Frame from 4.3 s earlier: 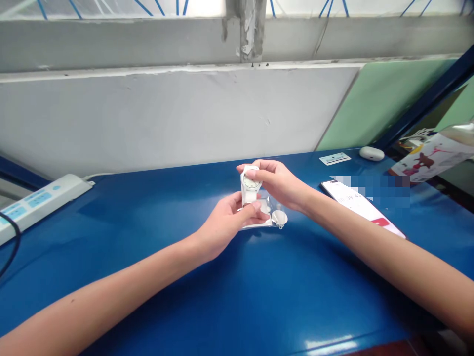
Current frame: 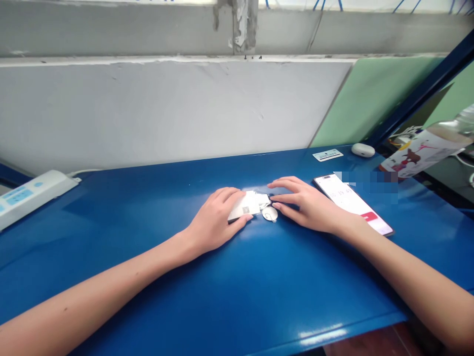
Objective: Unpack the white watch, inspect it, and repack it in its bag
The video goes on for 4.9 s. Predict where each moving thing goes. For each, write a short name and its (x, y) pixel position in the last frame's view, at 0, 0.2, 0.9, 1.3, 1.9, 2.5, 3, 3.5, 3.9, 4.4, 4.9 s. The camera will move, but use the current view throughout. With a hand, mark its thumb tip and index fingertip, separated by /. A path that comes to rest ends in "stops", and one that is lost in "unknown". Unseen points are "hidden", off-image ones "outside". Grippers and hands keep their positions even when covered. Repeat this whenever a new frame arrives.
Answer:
white wristwatch: (263, 201) hidden hidden hidden hidden hidden hidden hidden hidden hidden (274, 195)
clear plastic bag with white card and round tag: (247, 205) (247, 205) (248, 207) (249, 206) (248, 206) (248, 207) (249, 207) (249, 208) (247, 207) (253, 211) (267, 199)
right hand: (278, 206)/(268, 203) (276, 212)/(262, 205) (275, 216)/(258, 206) (279, 201)/(270, 203) (268, 216)/(258, 202) (268, 216)/(256, 211) (266, 217)/(254, 205) (263, 221)/(252, 211) (264, 213)/(252, 206) (273, 203)/(260, 199) (288, 180)/(286, 186)

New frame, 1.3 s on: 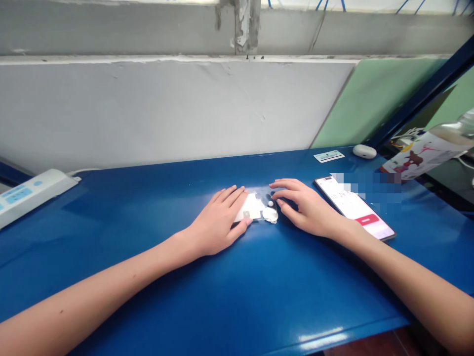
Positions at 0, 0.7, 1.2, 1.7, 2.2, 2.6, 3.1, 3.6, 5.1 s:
white wristwatch: hidden hidden hidden hidden hidden hidden hidden (275, 196) (263, 213)
clear plastic bag with white card and round tag: (250, 207) (249, 207) (249, 208) (249, 208) (249, 209) (248, 208) (253, 213) (268, 200) (263, 217)
right hand: (280, 202)/(271, 204) (269, 218)/(259, 203) (269, 217)/(257, 212) (267, 218)/(254, 206) (264, 222)/(252, 211) (265, 214)/(253, 207) (274, 204)/(260, 199) (289, 182)/(287, 187) (276, 243)/(260, 193)

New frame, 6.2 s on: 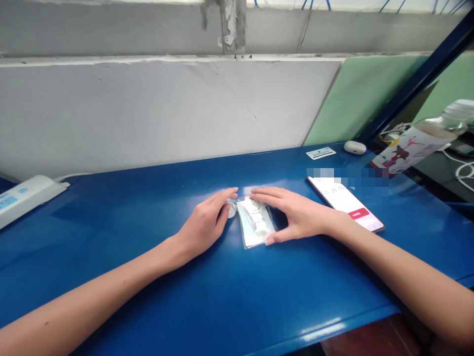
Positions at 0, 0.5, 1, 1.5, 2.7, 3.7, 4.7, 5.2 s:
white wristwatch: (256, 217) (253, 209) (254, 207) (253, 208) (252, 209) (250, 205) (244, 197) (247, 204)
clear plastic bag with white card and round tag: (256, 221) (253, 212) (254, 210) (253, 211) (252, 212) (251, 209) (243, 200) (245, 206)
left hand: (228, 205)/(237, 191) (245, 222)/(239, 190) (248, 233)/(239, 191) (248, 234)/(239, 191) (247, 236)/(243, 192) (242, 227)/(243, 194) (239, 214)/(234, 192) (241, 220)/(237, 190)
right hand: (270, 247)/(249, 196) (263, 238)/(252, 188) (268, 235)/(257, 185) (269, 235)/(256, 185) (268, 234)/(255, 186) (265, 220)/(256, 186) (265, 208)/(257, 195) (265, 216)/(256, 188)

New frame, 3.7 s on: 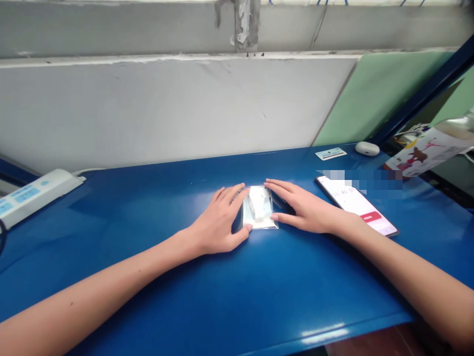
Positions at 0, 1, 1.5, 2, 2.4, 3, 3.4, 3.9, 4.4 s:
white wristwatch: (258, 204) (252, 195) (255, 202) (255, 203) (256, 204) (256, 200) hidden hidden hidden
clear plastic bag with white card and round tag: (258, 208) (251, 198) (253, 204) (254, 205) (255, 206) (255, 201) (258, 198) (255, 208) (255, 208)
left hand: (249, 226)/(251, 192) (247, 213)/(242, 190) (249, 219)/(245, 189) (250, 222)/(244, 192) (250, 226)/(245, 192) (246, 212)/(244, 192) (245, 215)/(239, 172) (245, 224)/(245, 193) (245, 224)/(243, 195)
right hand: (273, 220)/(264, 185) (273, 207)/(265, 194) (273, 215)/(264, 187) (273, 220)/(263, 187) (275, 222)/(264, 191) (276, 213)/(262, 195) (278, 191)/(273, 185) (276, 221)/(266, 188) (276, 223)/(266, 188)

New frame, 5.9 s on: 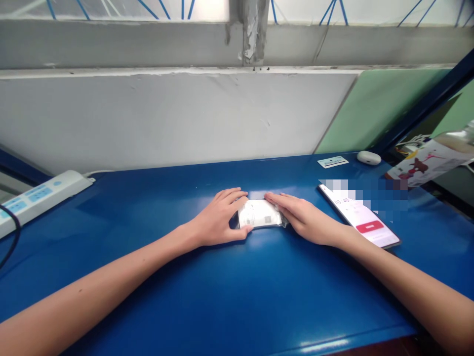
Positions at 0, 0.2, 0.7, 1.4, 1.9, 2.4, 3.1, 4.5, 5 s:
white wristwatch: hidden hidden hidden hidden hidden (277, 205) (277, 205) (282, 180) (274, 189)
clear plastic bag with white card and round tag: (260, 214) (259, 213) (255, 209) (253, 208) stops
left hand: (249, 230)/(253, 202) (248, 229)/(252, 203) (244, 222)/(248, 195) (252, 222)/(249, 198) (251, 223)/(248, 196) (251, 222)/(249, 195) (251, 223)/(248, 196) (249, 223)/(247, 198) (248, 217)/(242, 191)
right hand: (282, 209)/(262, 198) (284, 207)/(263, 197) (280, 209)/(268, 202) (274, 218)/(268, 207) (277, 211)/(271, 204) (284, 210)/(276, 200) (274, 212)/(271, 203) (294, 187)/(287, 178) (290, 193)/(281, 184)

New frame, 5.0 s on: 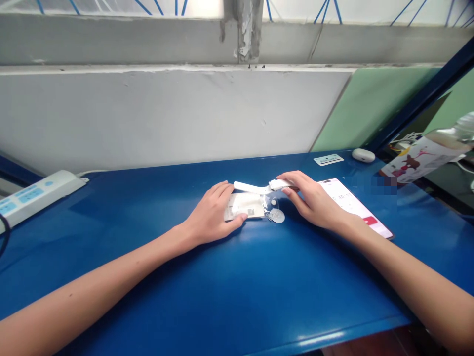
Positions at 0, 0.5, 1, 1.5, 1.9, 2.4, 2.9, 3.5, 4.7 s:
white wristwatch: (270, 187) (269, 197) (265, 181) (247, 192) (247, 195) (250, 200) (248, 196) stops
clear plastic bag with white card and round tag: (247, 207) (244, 206) (233, 202) stops
left hand: (244, 215)/(238, 189) (245, 209)/(246, 183) (247, 205)/(259, 209) (261, 204)/(270, 213) (260, 207)/(272, 212) (265, 211)/(276, 216) (260, 202)/(272, 220) (256, 200)/(263, 212) (257, 202)/(269, 211)
right hand: (286, 190)/(277, 182) (279, 203)/(271, 192) (256, 182)/(264, 185) (247, 158)/(227, 177) (246, 160)/(223, 174) (252, 154)/(226, 177) (243, 167)/(225, 175) (250, 159)/(229, 165) (246, 160)/(226, 169)

